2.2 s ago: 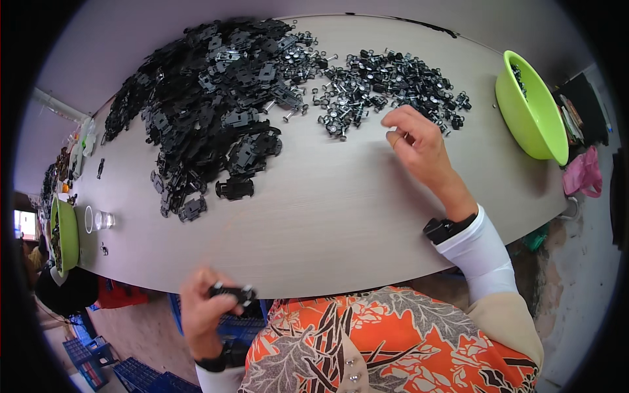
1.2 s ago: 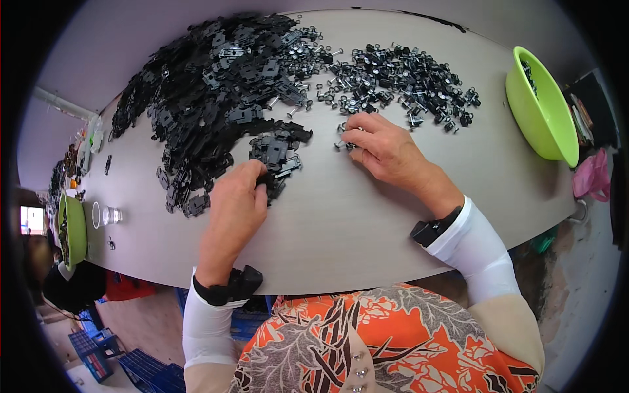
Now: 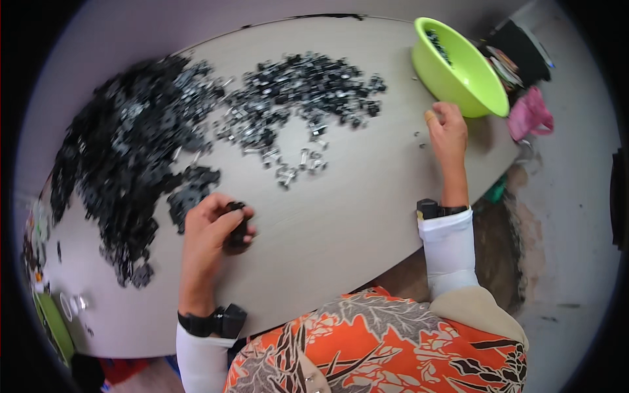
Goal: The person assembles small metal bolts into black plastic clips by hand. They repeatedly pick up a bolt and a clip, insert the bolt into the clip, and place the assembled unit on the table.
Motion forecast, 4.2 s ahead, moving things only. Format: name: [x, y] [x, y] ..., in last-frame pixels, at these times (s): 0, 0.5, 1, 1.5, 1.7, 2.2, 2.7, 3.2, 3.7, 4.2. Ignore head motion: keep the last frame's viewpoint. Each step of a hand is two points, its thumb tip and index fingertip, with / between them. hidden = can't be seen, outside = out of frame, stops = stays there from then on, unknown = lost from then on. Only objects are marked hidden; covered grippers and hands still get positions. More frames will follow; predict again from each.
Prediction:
black plastic clip: [236, 226] [237, 220] [250, 219] [259, 211] [272, 223] [266, 229] [266, 237] [267, 219] stops
metal axle bolt with wheels: hidden [345, 152] [291, 212] [285, 207] [278, 221] [278, 223] [275, 237] hidden hidden hidden
axle bolt with black gearbox: hidden hidden hidden hidden hidden hidden hidden [322, 130] [353, 169] [352, 149]
left hand: [239, 210]/[239, 210] [237, 204]/[241, 201] [247, 211]/[242, 202] [255, 217]/[257, 203] [267, 215]/[271, 214] [261, 212]/[270, 221] [269, 232]/[268, 231] [270, 223]/[268, 208] [267, 222]/[271, 202] [262, 218]/[268, 201]
right hand: [423, 119]/[426, 112] [350, 161]/[340, 153] [301, 217]/[287, 207] [294, 218]/[274, 200] [290, 224]/[263, 209] [289, 229]/[266, 212] [280, 243]/[256, 219] [333, 132]/[323, 130] [361, 166]/[357, 165] [367, 158]/[361, 152]

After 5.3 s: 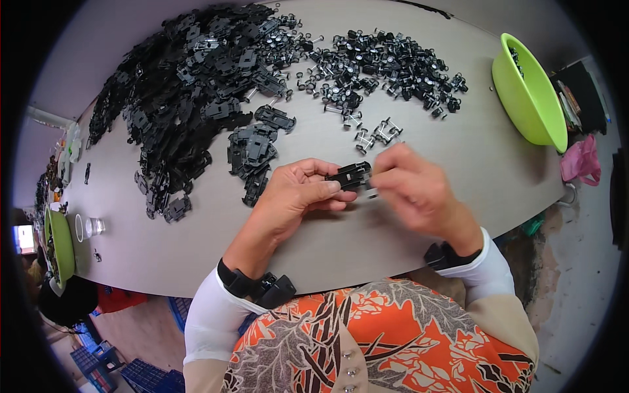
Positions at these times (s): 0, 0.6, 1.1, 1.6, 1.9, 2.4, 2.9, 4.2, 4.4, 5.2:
black plastic clip: [349, 177] [341, 188] [320, 198] [209, 312] hidden hidden hidden hidden hidden hidden
black plastic clip: hidden hidden hidden hidden hidden [259, 139] [322, 161] [321, 177] [327, 187] [336, 192]
axle bolt with black gearbox: [371, 184] [347, 185] hidden hidden hidden hidden hidden hidden hidden hidden
metal axle bolt with wheels: hidden hidden hidden [367, 141] [368, 139] [364, 136] [363, 136] [346, 168] [337, 183] hidden
left hand: [336, 181]/[337, 170] [333, 175]/[334, 191] [342, 200]/[322, 202] [206, 316]/[195, 313] [187, 298]/[185, 304] [263, 150]/[246, 145] [307, 179]/[308, 172] [323, 185]/[317, 178] [327, 183]/[324, 181] [334, 179]/[332, 185]
right hand: [382, 185]/[380, 180] [361, 197]/[355, 193] [342, 213]/[323, 200] [380, 147]/[368, 131] [367, 147]/[366, 127] [371, 144]/[364, 128] [369, 142]/[363, 131] [352, 183]/[341, 146] [345, 196]/[329, 166] [358, 158]/[349, 139]

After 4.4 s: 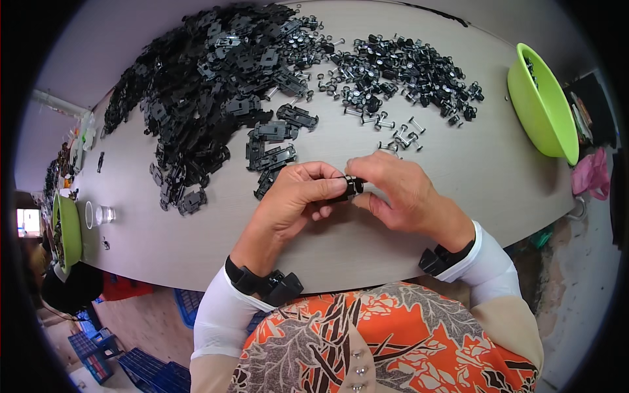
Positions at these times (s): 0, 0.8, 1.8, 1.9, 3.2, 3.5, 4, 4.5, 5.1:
black plastic clip: [344, 189] [353, 194] [350, 183] [349, 183] [341, 188] [344, 183] [349, 196] [303, 234] hidden
axle bolt with black gearbox: hidden hidden [357, 96] [358, 96] [347, 181] [352, 179] [352, 192] hidden hidden
left hand: [344, 184]/[341, 182] [351, 181]/[349, 187] [348, 177]/[351, 176] [347, 177]/[350, 176] [324, 156]/[353, 172] [333, 165]/[351, 176] [344, 178]/[350, 196] [302, 235]/[281, 234] [202, 249]/[201, 250]
right hand: [361, 198]/[347, 167] [375, 162]/[367, 142] [354, 99]/[354, 87] [357, 98]/[356, 86] [362, 189]/[357, 185] [364, 187]/[363, 185] [364, 203]/[362, 202] [365, 209]/[344, 196] [399, 172]/[399, 165]

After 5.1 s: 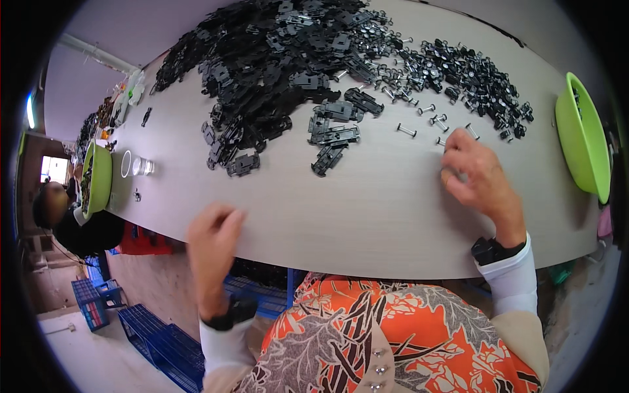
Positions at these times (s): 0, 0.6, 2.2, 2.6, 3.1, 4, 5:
black plastic clip: hidden [360, 153] [407, 179] [415, 186] [394, 171] [411, 188] [405, 189]
black plastic clip: hidden [374, 164] hidden hidden [361, 143] stops
metal axle bolt with wheels: [452, 170] [432, 174] [424, 178] [422, 187] hidden hidden hidden
axle bolt with black gearbox: hidden hidden hidden hidden [489, 125] [419, 181] [408, 185]
left hand: [242, 214]/[240, 215] [361, 168]/[353, 137] [407, 162]/[412, 172] [412, 173]/[413, 184] [398, 161]/[399, 166] [405, 157]/[425, 179] [405, 176]/[396, 188]
right hand: [449, 172]/[450, 166] [429, 181]/[433, 171] [423, 191]/[428, 170] [423, 192]/[427, 165] [499, 129]/[497, 119] [428, 189]/[429, 185] [413, 205]/[416, 197]

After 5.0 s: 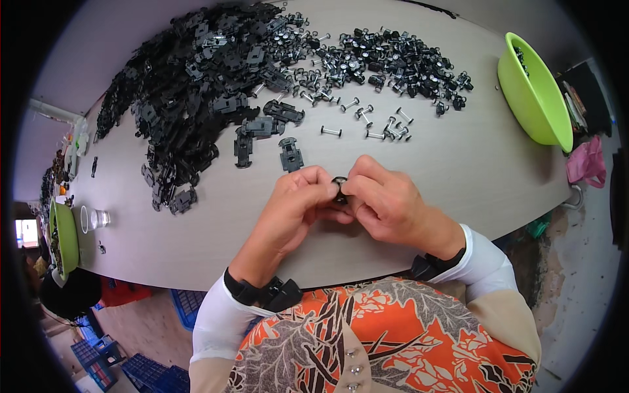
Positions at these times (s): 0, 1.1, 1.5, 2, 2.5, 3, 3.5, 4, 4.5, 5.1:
black plastic clip: [291, 154] [291, 154] [291, 148] [324, 173] [328, 191] [336, 189] [335, 190] [340, 187] [344, 181] [335, 184]
metal axle bolt with wheels: hidden [360, 158] [335, 177] [338, 169] [336, 184] hidden hidden hidden hidden hidden
axle bolt with black gearbox: hidden hidden hidden hidden hidden [440, 108] [428, 105] [433, 135] [370, 168] [340, 182]
left hand: [335, 179]/[330, 192] [275, 184]/[255, 187] [296, 160]/[284, 151] [328, 182]/[324, 170] [326, 173]/[329, 178] [333, 181]/[332, 175] [331, 179]/[334, 177] [331, 174]/[339, 174] [318, 158]/[346, 170] [327, 168]/[334, 185]
right hand: [351, 205]/[351, 197] [370, 160]/[362, 149] [356, 190]/[343, 179] [353, 179]/[335, 159] [340, 198]/[328, 179] [463, 109]/[460, 96] [436, 111]/[432, 105] [441, 136]/[437, 128] [387, 172]/[381, 168] [354, 190]/[352, 189]

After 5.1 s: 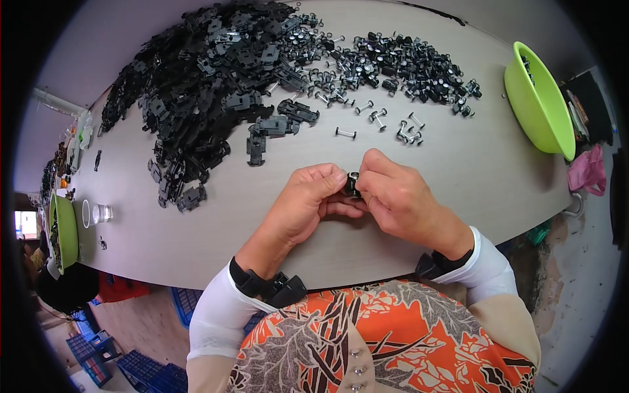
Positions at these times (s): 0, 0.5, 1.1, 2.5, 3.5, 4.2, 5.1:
black plastic clip: [351, 186] [317, 210] hidden hidden hidden hidden hidden
black plastic clip: hidden hidden hidden [350, 185] [353, 194] [367, 187] [341, 191]
metal axle bolt with wheels: [345, 133] [345, 133] [346, 146] [368, 183] hidden hidden hidden
axle bolt with black gearbox: hidden hidden hidden hidden [445, 137] [388, 178] [346, 190]
left hand: [343, 169]/[349, 187] [333, 217]/[317, 214] [205, 315]/[198, 311] [347, 167]/[354, 174] [352, 174]/[355, 180] [345, 158]/[370, 176] [348, 191]/[336, 203]
right hand: [368, 192]/[367, 191] [346, 227]/[324, 212] [356, 153]/[352, 147] [372, 196]/[362, 178] [454, 137]/[451, 130] [405, 180]/[401, 177] [355, 208]/[346, 199]

